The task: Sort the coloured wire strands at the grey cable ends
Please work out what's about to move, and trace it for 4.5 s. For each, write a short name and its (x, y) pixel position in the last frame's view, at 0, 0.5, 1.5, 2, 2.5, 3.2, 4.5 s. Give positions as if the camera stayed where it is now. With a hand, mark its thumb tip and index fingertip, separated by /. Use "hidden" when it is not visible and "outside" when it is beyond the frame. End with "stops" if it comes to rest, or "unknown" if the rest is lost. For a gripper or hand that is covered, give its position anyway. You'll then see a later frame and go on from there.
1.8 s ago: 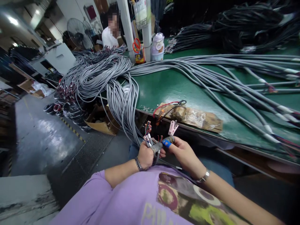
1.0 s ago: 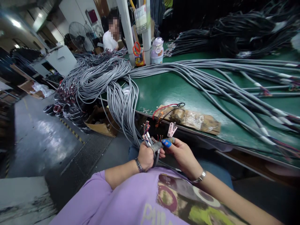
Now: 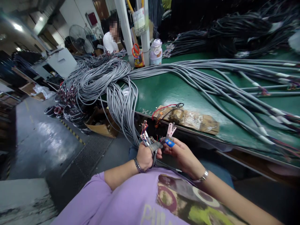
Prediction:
bunch of grey cables with coloured wire ends: (148, 141) (152, 135) stops
left hand: (161, 142)/(157, 146) (167, 140)/(163, 142) (168, 142)/(164, 145) (169, 140)/(166, 143) (168, 143)/(165, 146) (167, 140)/(165, 144) (168, 139)/(166, 145)
right hand: (166, 141)/(165, 144) (176, 127)/(171, 135) (174, 126)/(169, 131) (174, 123)/(166, 128) (180, 123)/(168, 129) (175, 122)/(168, 128) (175, 123)/(167, 129)

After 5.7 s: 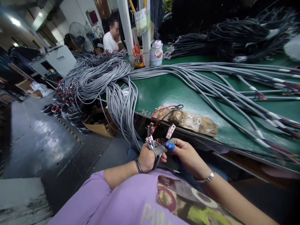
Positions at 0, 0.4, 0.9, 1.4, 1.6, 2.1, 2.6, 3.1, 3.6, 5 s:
left hand: (167, 145)/(164, 151) (167, 143)/(164, 147) (168, 141)/(166, 146) (167, 142)/(164, 147) (167, 144)/(164, 148) (170, 142)/(167, 146) (169, 142)/(166, 146) (168, 146)/(165, 150) (168, 148)/(165, 155) (163, 138)/(161, 144)
right hand: (166, 145)/(168, 148) (178, 129)/(168, 135) (176, 125)/(166, 132) (177, 123)/(168, 129) (174, 125)/(168, 129) (176, 124)/(166, 129) (177, 124)/(168, 129) (175, 129)/(165, 134) (166, 145)/(166, 147) (179, 127)/(168, 134)

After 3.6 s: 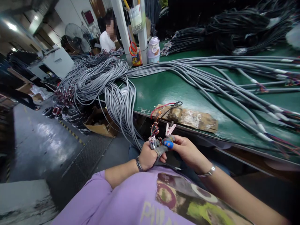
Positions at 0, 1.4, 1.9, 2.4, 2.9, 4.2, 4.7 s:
bunch of grey cables with coloured wire ends: (153, 141) (147, 135) (151, 135) (149, 137) (155, 142) (145, 142) (133, 141)
left hand: (168, 146)/(165, 153) (162, 137)/(161, 142) (164, 136)/(165, 144) (164, 139)/(165, 143) (172, 154)/(170, 143) (162, 156)/(161, 141) (140, 139)/(143, 135)
right hand: (165, 143)/(166, 145) (178, 124)/(167, 132) (175, 122)/(166, 128) (187, 128)/(179, 134) (177, 150)/(173, 147) (156, 164)/(155, 163) (160, 161)/(159, 164)

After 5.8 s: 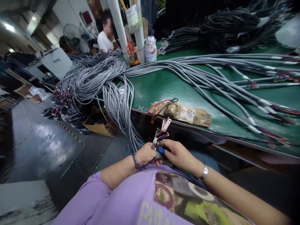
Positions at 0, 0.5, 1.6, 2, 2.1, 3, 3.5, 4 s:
bunch of grey cables with coloured wire ends: (156, 141) (145, 138) (156, 142) (149, 140) stops
left hand: (168, 155)/(162, 157) (159, 139)/(156, 144) (170, 150)/(163, 154) (164, 145)/(161, 150) (164, 145)/(161, 150) (165, 146)/(160, 151) stops
right hand: (158, 148)/(160, 151) (169, 134)/(169, 137) (163, 140)/(166, 145) (173, 132)/(177, 140) (173, 133)/(172, 141) (161, 141)/(162, 144) (160, 141)/(163, 145) (171, 129)/(173, 135)

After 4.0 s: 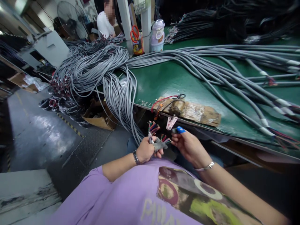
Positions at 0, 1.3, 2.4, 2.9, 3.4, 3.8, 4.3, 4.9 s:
bunch of grey cables with coloured wire ends: (152, 137) (147, 135) (153, 128) (152, 129) (154, 126) (154, 126) (151, 131) (153, 131)
left hand: (168, 145)/(162, 149) (162, 137)/(158, 142) (170, 135)/(165, 139) (164, 139)/(163, 142) (166, 134)/(167, 136) (166, 135)/(166, 136) (167, 138)/(163, 141) (171, 133)/(166, 140)
right hand: (175, 127)/(177, 133) (163, 141)/(168, 145) (175, 113)/(167, 123) (174, 117)/(168, 121) (175, 116)/(170, 121) (174, 117)/(168, 122) (175, 118)/(170, 121) (176, 115)/(170, 123)

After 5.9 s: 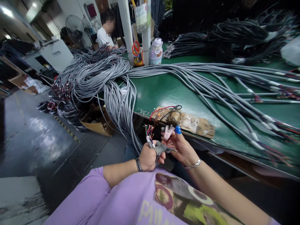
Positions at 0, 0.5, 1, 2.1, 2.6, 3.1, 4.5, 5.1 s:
left hand: (168, 144)/(162, 150) (163, 142)/(159, 147) (165, 142)/(160, 148) (167, 146)/(164, 151) (171, 144)/(167, 149) (171, 147)/(167, 151) (161, 144)/(157, 149) (167, 144)/(164, 148)
right hand: (176, 126)/(166, 131) (173, 127)/(167, 131) (173, 127)/(166, 131) (172, 128)/(166, 136) (173, 127)/(166, 137) (179, 126)/(166, 136) (161, 143)/(160, 145) (173, 130)/(167, 137)

